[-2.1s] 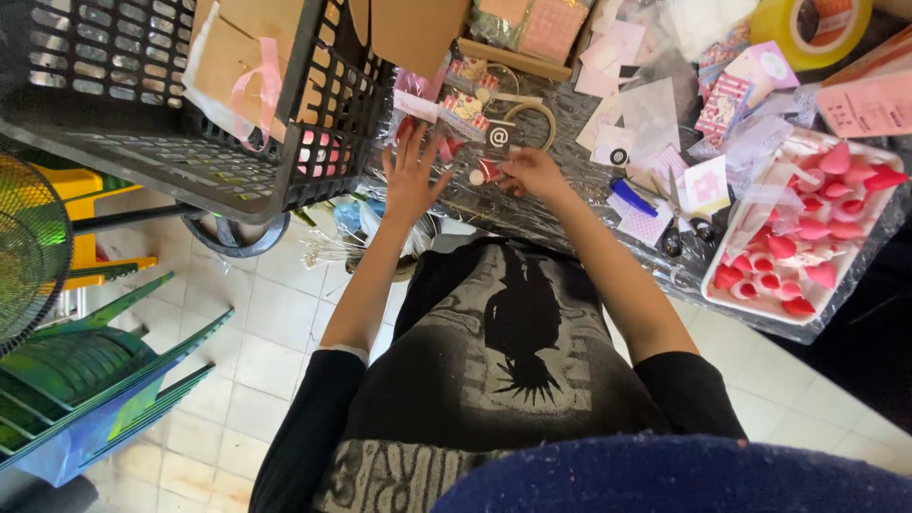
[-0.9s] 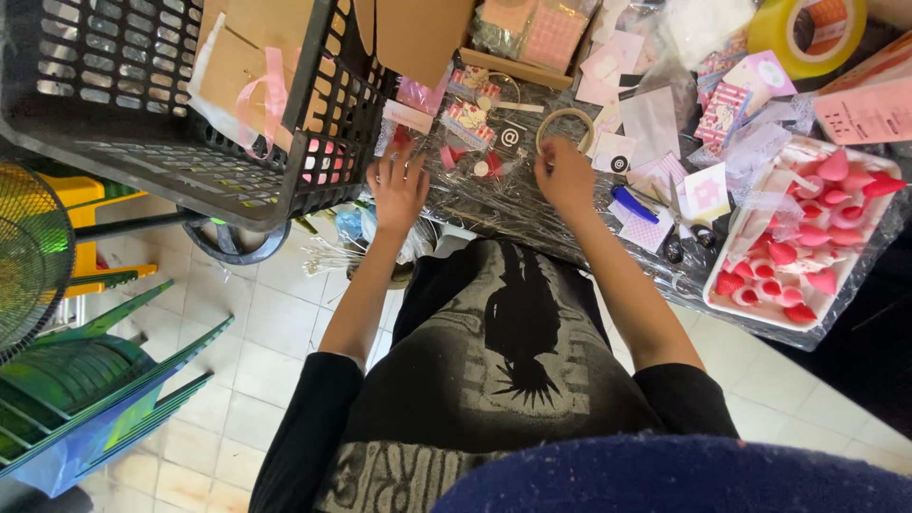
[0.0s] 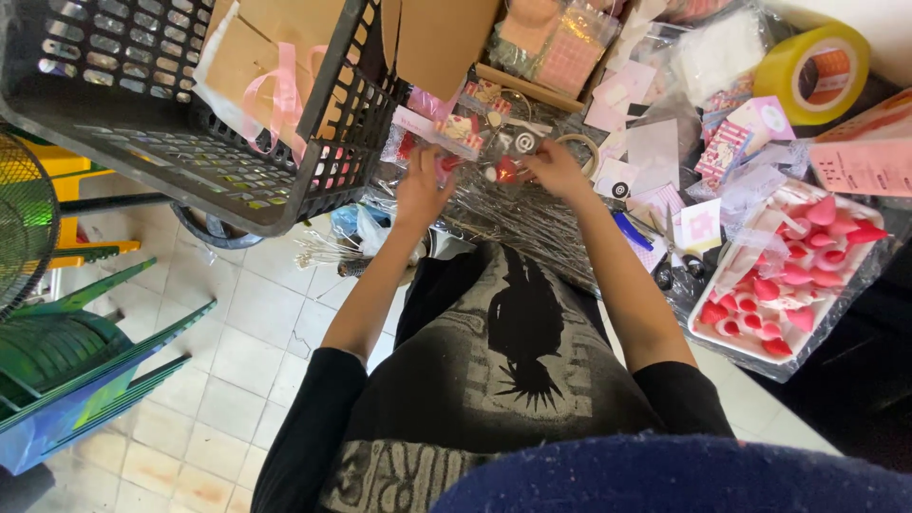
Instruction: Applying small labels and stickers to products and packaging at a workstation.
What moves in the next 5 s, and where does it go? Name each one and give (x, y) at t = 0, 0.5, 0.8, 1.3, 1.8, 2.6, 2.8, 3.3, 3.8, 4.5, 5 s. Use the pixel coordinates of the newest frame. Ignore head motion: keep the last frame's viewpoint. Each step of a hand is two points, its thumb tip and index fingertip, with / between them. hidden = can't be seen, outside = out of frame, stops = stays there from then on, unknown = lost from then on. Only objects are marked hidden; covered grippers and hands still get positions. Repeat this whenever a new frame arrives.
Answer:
red item packet with black @ label: (514, 157) (486, 159) (470, 137) stops
pink item packet with striped header: (455, 145) (439, 145) (432, 133) (398, 132) stops
small clear plastic bag: hidden hidden hidden hidden hidden (686, 44) (684, 43) (671, 68) (613, 137) (635, 225) (653, 236)
left hand: (457, 179)/(435, 147) (453, 184)/(436, 146) (462, 194)/(464, 156) (572, 163)/(584, 143) (621, 132)/(638, 118) (647, 98)/(660, 64) (641, 97)/(652, 57) (653, 69)/(652, 60) (597, 118)/(604, 124) (627, 206)/(625, 205) (657, 233)/(665, 189)
right hand: (527, 156)/(529, 151) (496, 160)/(504, 152) (532, 151)/(533, 148) (655, 193)/(659, 185) (706, 145)/(716, 137) (693, 59)/(711, 35) (705, 49)/(709, 43) (701, 62)/(709, 59) (623, 153)/(632, 147) (665, 233)/(658, 227) (651, 257)/(653, 257)

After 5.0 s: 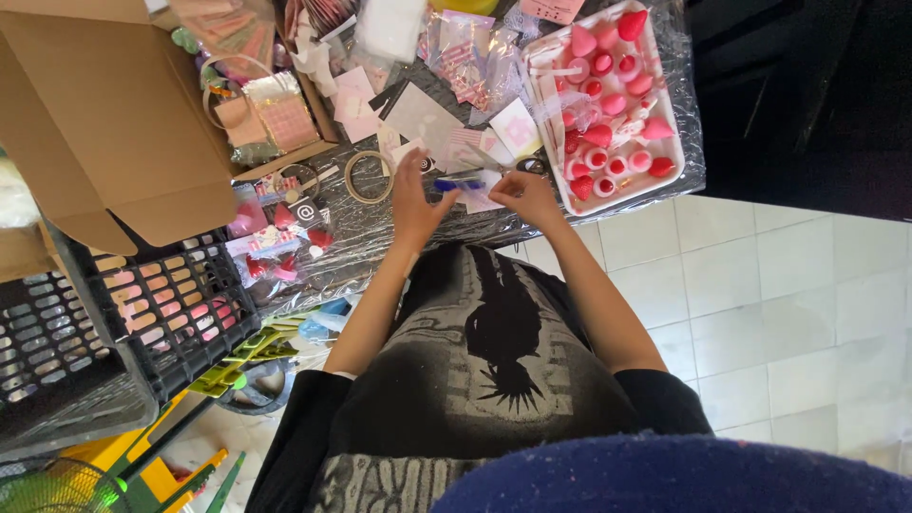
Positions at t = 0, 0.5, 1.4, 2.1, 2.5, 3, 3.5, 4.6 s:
small clear plastic bag: (465, 185) (430, 218) (368, 215) (432, 220) (408, 216) (389, 213) (406, 187) (412, 182)
pink paper label: hidden (444, 152) (444, 152) (444, 152) (432, 152) (410, 138) (408, 141) (407, 164)
left hand: (454, 187)/(421, 152) (428, 231)/(414, 210) (352, 206)/(361, 205) (436, 209)/(433, 206) (400, 204)/(403, 201) (377, 197)/(374, 184) (380, 173)/(390, 167) (394, 172)/(406, 167)
right hand: (491, 196)/(495, 193) (450, 220)/(448, 215) (484, 117)/(491, 109) (489, 126)/(484, 111) (428, 161)/(423, 155) (413, 127)/(415, 128) (424, 149)/(419, 116) (413, 166)/(414, 155)

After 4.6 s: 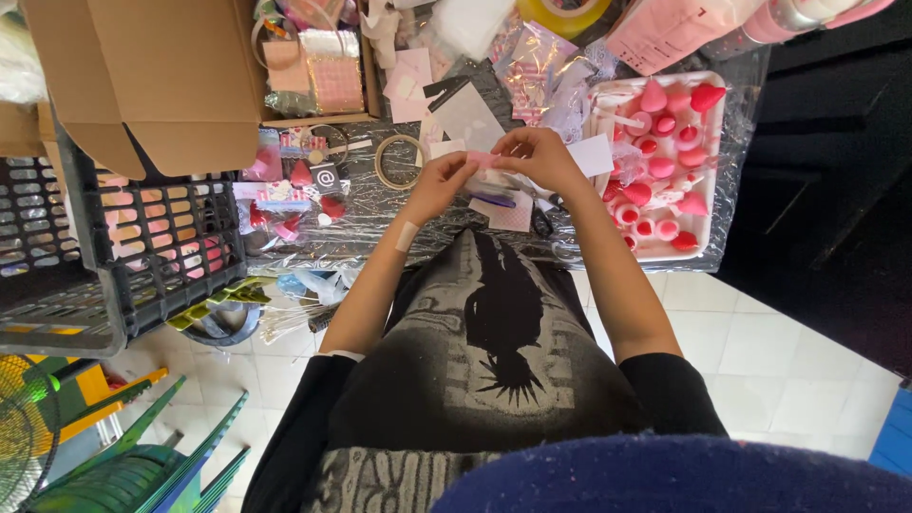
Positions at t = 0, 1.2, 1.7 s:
left hand: (473, 165)/(483, 163) (462, 167)/(468, 165) (458, 161)/(465, 154)
right hand: (497, 165)/(499, 155) (510, 147)/(503, 149) (523, 153)/(519, 149)

